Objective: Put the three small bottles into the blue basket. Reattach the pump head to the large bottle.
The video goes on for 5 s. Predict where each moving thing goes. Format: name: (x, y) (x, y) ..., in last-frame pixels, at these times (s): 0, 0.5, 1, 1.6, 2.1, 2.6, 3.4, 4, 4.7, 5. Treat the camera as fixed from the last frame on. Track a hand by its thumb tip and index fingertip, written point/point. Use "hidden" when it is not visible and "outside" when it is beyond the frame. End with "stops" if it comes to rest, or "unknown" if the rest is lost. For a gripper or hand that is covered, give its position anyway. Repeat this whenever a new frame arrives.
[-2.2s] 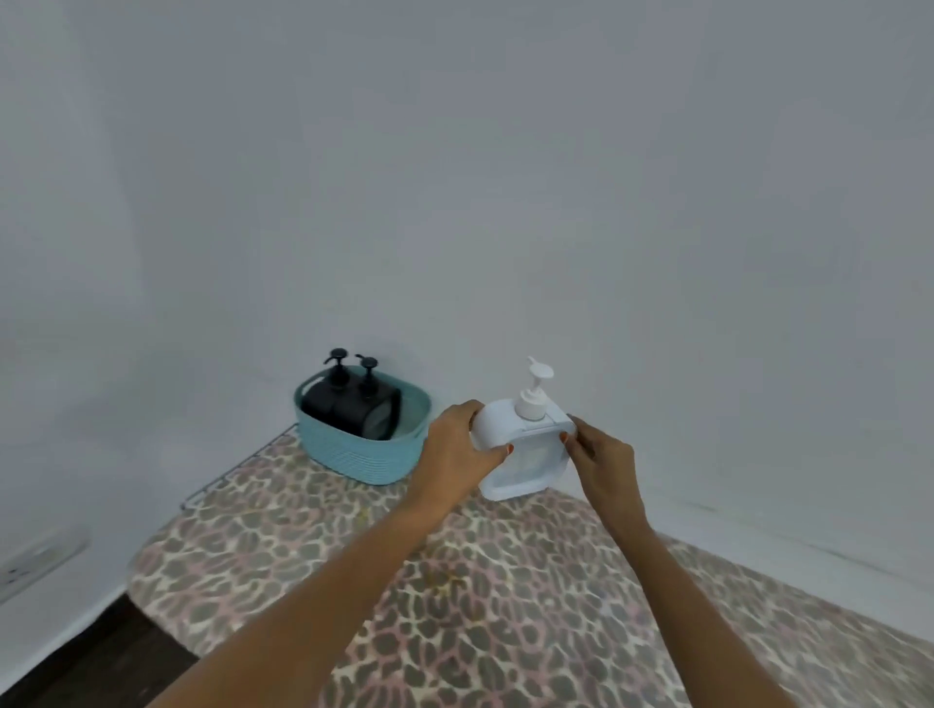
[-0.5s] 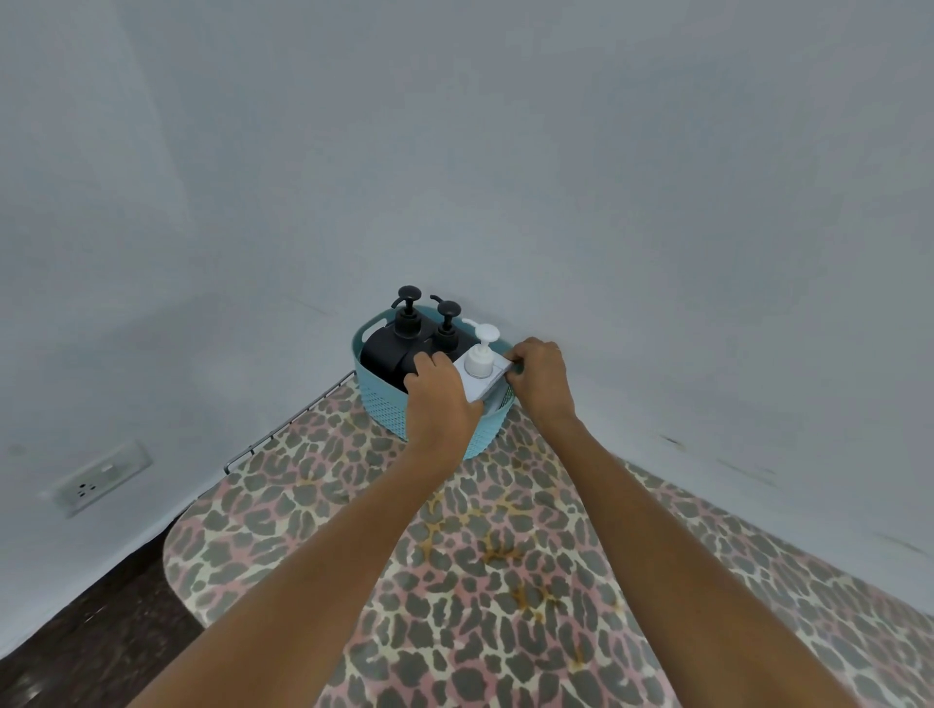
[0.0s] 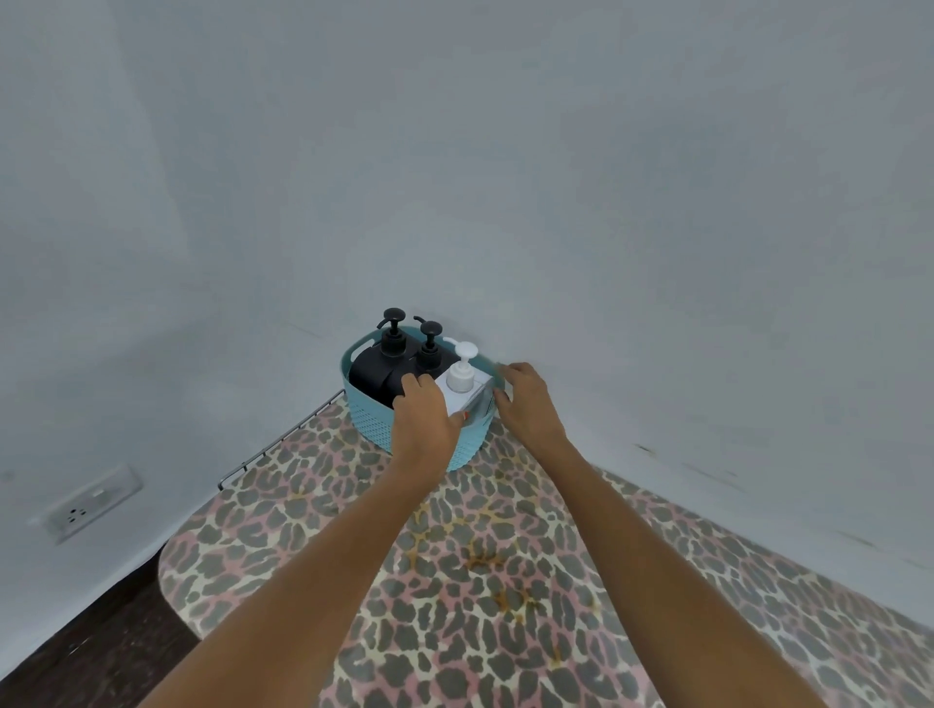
left hand: (462, 405)/(429, 383) (585, 427)/(555, 366) outside/(888, 520) outside outside outside outside/(837, 695) outside/(832, 691) outside/(836, 698) outside
right hand: (500, 384)/(493, 369) (620, 442)/(633, 405) outside outside outside outside outside outside outside unknown

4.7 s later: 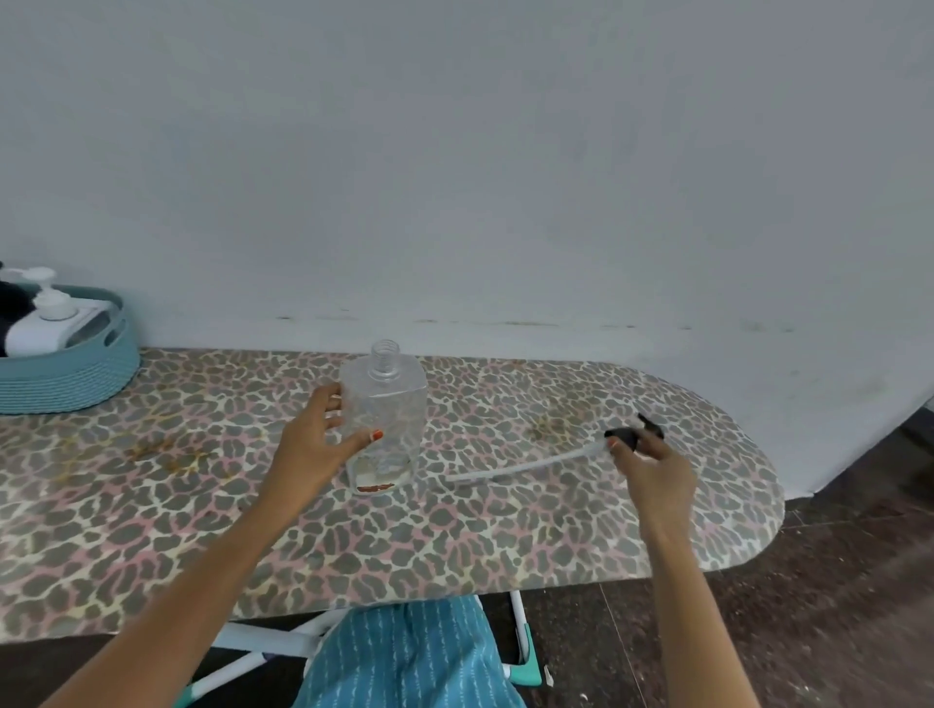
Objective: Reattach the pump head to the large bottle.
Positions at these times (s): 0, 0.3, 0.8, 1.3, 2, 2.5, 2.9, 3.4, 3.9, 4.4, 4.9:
black pump head with tube: (622, 439) (612, 215) (475, 133) (421, 186) (381, 331) (374, 340) stops
right hand: (613, 439)/(628, 430) (603, 216)/(626, 187) (476, 154)/(487, 99) (430, 213)/(428, 160) (395, 352)/(387, 315) (393, 348)/(399, 307) (363, 354)/(391, 326) (371, 360)/(383, 324) stops

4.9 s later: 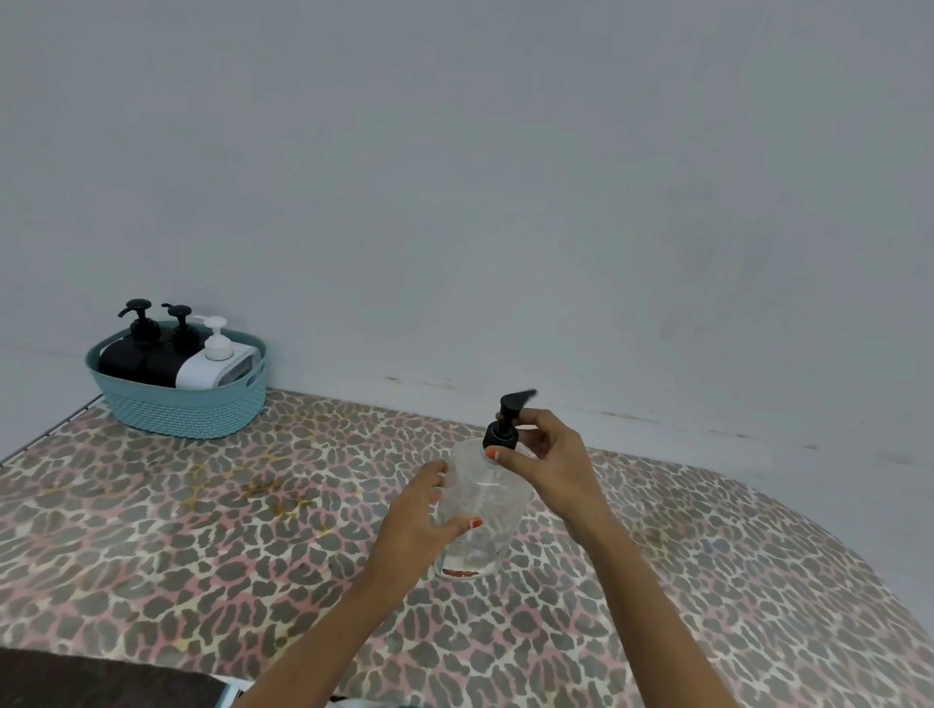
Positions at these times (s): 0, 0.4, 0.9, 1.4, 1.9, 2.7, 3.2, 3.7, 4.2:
large clear plastic bottle: (482, 507) (483, 507) (483, 506) (482, 506) (482, 506) (495, 496) (664, 450) (687, 439) (689, 440)
black pump head with tube: (501, 435) (501, 437) (500, 437) (501, 436) (502, 436) (513, 430) (690, 394) (704, 391) (714, 389)
left hand: (484, 516)/(460, 460) (483, 515)/(459, 459) (483, 513)/(459, 461) (483, 515)/(459, 459) (481, 514)/(456, 460) (485, 528)/(460, 489) (654, 470)/(636, 446) (678, 455)/(655, 445) (674, 462)/(654, 432)
right hand: (488, 448)/(500, 413) (499, 450)/(494, 415) (491, 454)/(491, 419) (491, 453)/(489, 418) (484, 449)/(494, 426) (494, 533)/(508, 504) (664, 479)/(672, 461) (690, 463)/(695, 444) (685, 473)/(700, 454)

